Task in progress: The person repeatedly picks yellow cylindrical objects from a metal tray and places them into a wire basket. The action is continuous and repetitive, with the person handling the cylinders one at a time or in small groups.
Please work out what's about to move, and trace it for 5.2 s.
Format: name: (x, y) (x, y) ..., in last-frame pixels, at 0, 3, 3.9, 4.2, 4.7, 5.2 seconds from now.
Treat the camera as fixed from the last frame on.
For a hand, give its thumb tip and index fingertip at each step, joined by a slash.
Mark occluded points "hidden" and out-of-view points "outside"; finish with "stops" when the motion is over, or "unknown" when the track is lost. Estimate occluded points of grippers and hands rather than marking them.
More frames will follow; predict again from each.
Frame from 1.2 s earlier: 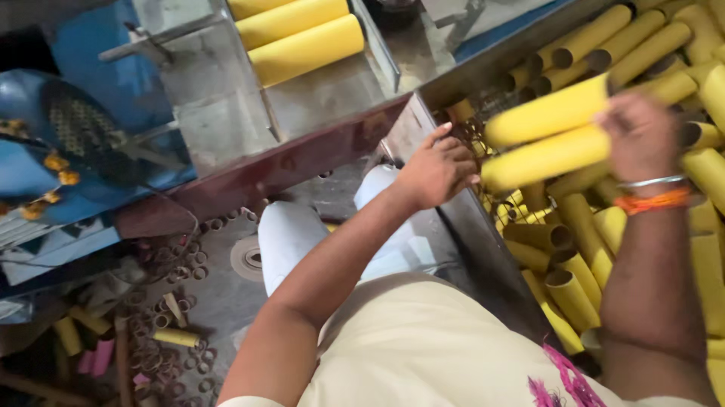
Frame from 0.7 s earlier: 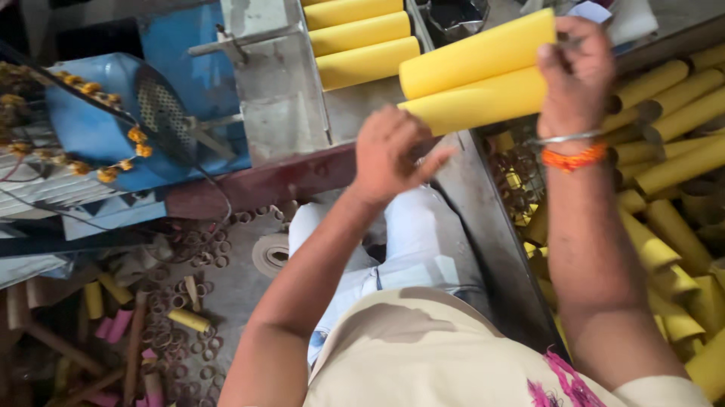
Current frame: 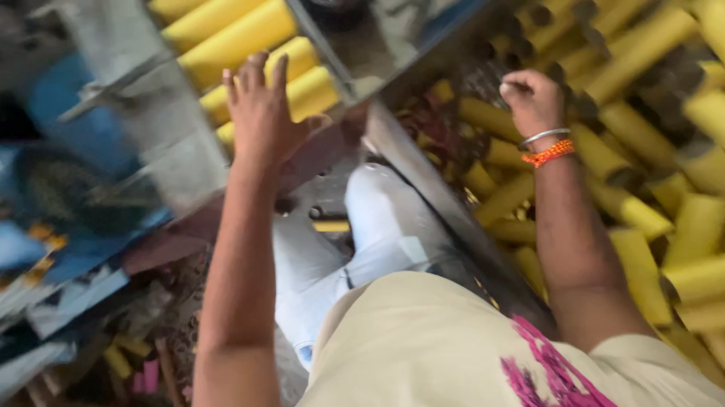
pair of yellow cardboard tubes: hidden hidden hidden (485, 179) (540, 75) (276, 73)
right hand: (502, 89)/(505, 82) (508, 98)/(509, 86) (505, 94)/(514, 78) (493, 117)/(495, 114) (596, 64)/(597, 56) (333, 22)/outside

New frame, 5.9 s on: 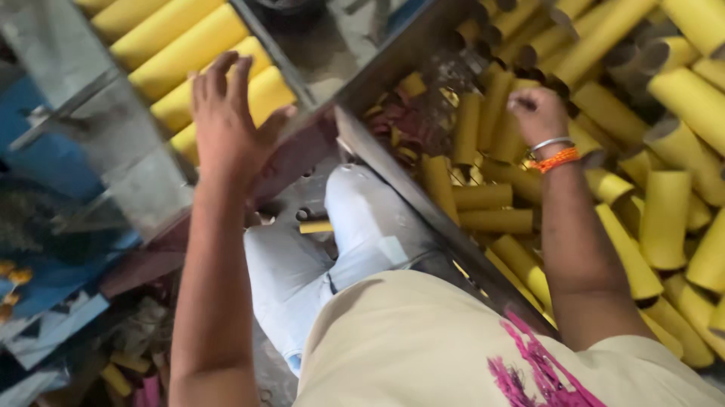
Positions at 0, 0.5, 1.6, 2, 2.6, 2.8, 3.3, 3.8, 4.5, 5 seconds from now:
pair of yellow cardboard tubes: (227, 104) outside stops
pair of yellow cardboard tubes: hidden hidden (464, 62) (335, 50) (247, 96) (246, 95) (198, 69) stops
pair of yellow cardboard tubes: hidden hidden hidden hidden hidden hidden hidden (490, 118) (478, 113) (379, 37)
left hand: (300, 117)/(255, 63) (450, 144)/(443, 114) (349, 132)/(345, 120) (180, 98)/(178, 92) (270, 122)/(220, 78) (277, 120)/(231, 68) (449, 136)/(441, 96) (438, 124)/(427, 104) (428, 136)/(435, 119) (221, 111)/(227, 109)
right hand: (506, 106)/(505, 97) (454, 147)/(449, 137) (541, 36)/(539, 32) (394, 19)/outside (363, 37)/(352, 28) (482, 78)/(481, 69) (496, 144)/(505, 103) (474, 91)/(470, 88) (505, 97)/(507, 86) outside

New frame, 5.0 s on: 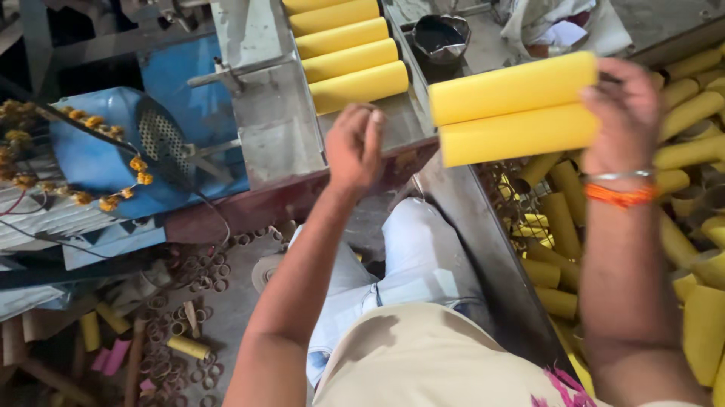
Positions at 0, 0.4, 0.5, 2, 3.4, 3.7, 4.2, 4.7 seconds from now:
pair of yellow cardboard tubes: (515, 110) (370, 114) (369, 110) (350, 60) stops
pair of yellow cardboard tubes: hidden hidden hidden hidden (364, 112) (346, 112) (341, 72) (341, 72)
pair of yellow cardboard tubes: hidden hidden hidden hidden hidden (529, 276) (516, 284) (516, 299)
left hand: (385, 116)/(382, 118) (377, 147)/(355, 86) (376, 147)/(354, 92) (536, 200)/(526, 191) (371, 155)/(358, 89) (434, 149)/(427, 87) (534, 221)/(539, 192) (532, 220)/(531, 194)
right hand: (582, 91)/(601, 63) (421, 84)/(422, 72) (448, 90)/(450, 75) (527, 190)/(525, 183) (473, 90)/(478, 82) (584, 198)/(590, 191) (523, 269)/(543, 257) (532, 307)/(550, 306)

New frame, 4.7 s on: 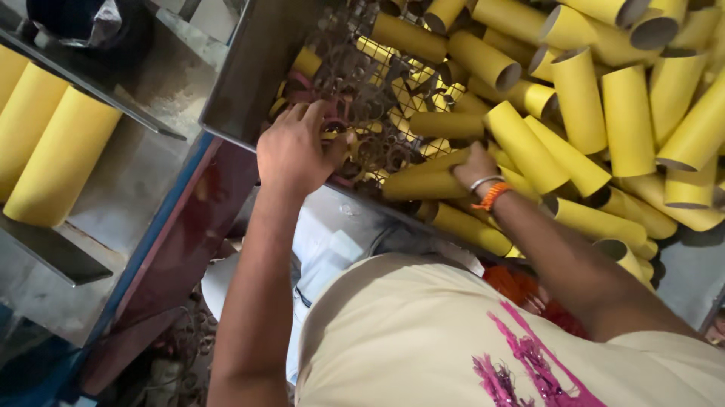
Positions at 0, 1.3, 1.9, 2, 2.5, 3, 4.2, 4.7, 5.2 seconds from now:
pair of yellow cardboard tubes: (431, 179) (92, 132) (100, 172) outside stops
pair of yellow cardboard tubes: hidden hidden hidden hidden hidden hidden outside (18, 231) outside
left hand: (352, 136)/(331, 109) (105, 208)/outside (164, 176)/(83, 143) (245, 159)/(189, 114) (318, 136)/(296, 126) (313, 132)/(295, 115) (116, 219)/outside (154, 190)/(38, 149) (330, 136)/(297, 94)
right hand: (455, 167)/(471, 152) (78, 85)/(40, 66) (403, 56)/(399, 49) (424, 93)/(428, 79) (384, 99)/(384, 95) (371, 123)/(369, 113) (62, 93)/(63, 94) (318, 13)/(317, 2) (344, 88)/(354, 60)

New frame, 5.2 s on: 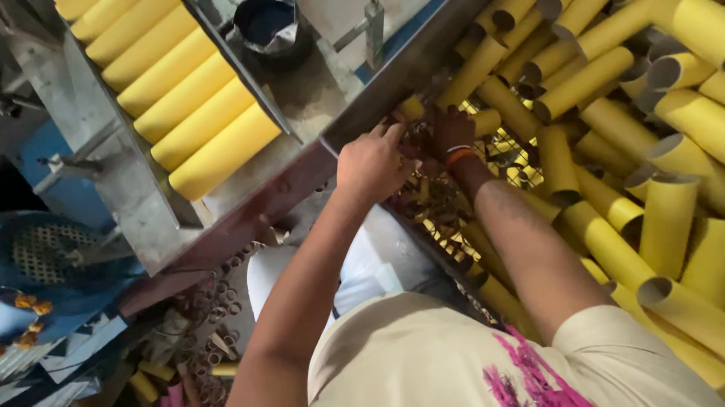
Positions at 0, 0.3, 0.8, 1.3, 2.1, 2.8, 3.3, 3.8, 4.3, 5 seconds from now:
pair of yellow cardboard tubes: hidden hidden hidden (450, 118) (453, 73) (208, 145) (165, 108) stops
pair of yellow cardboard tubes: hidden hidden hidden hidden hidden hidden hidden hidden (480, 224) (335, 81)
left hand: (417, 163)/(402, 123) (413, 162)/(396, 134) (410, 154)/(394, 145) (409, 165)/(392, 158) (362, 159)/(341, 114) (247, 181)/(182, 121) (398, 178)/(380, 126) (409, 177)/(406, 151) (417, 169)/(404, 153) (255, 162)/(198, 140)
right hand: (425, 130)/(440, 109) (458, 81)/(464, 78) (475, 83)/(470, 80) (454, 79)/(465, 48) (509, 53)/outside (309, 85)/(290, 76) (510, 167)/(517, 150) (496, 132)/(502, 112) (457, 171)/(452, 166) (391, 30)/(402, 17)

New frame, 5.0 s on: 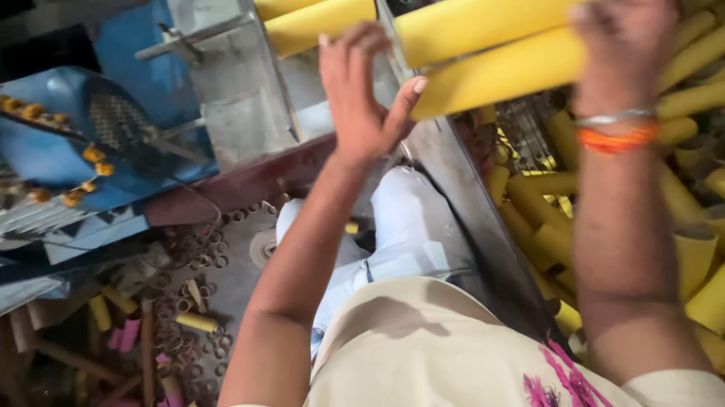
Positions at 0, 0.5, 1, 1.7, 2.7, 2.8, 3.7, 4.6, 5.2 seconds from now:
pair of yellow cardboard tubes: (493, 51) (342, 69) (317, 34) (317, 34) (317, 34) (317, 34) (317, 34) (317, 34) hidden
pair of yellow cardboard tubes: hidden hidden hidden hidden (396, 44) (344, 82) (329, 38) stops
pair of yellow cardboard tubes: hidden hidden hidden hidden hidden hidden hidden (537, 187) (538, 27)
left hand: (428, 83)/(391, 43) (354, 95)/(323, 43) (481, 134)/(487, 84) (516, 167)/(503, 147) (405, 107)/(367, 10) (390, 110)/(360, 14) (518, 179)/(511, 151) (512, 177)/(501, 158) (439, 155)/(434, 120)
right hand: (577, 19)/(594, 10) (467, 37)/(465, 22) (522, 183)/(525, 163) (502, 190)/(490, 174) (431, 19)/outside (396, 38)/(389, 16) (496, 211)/(495, 202) (566, 170)/(564, 164) outside

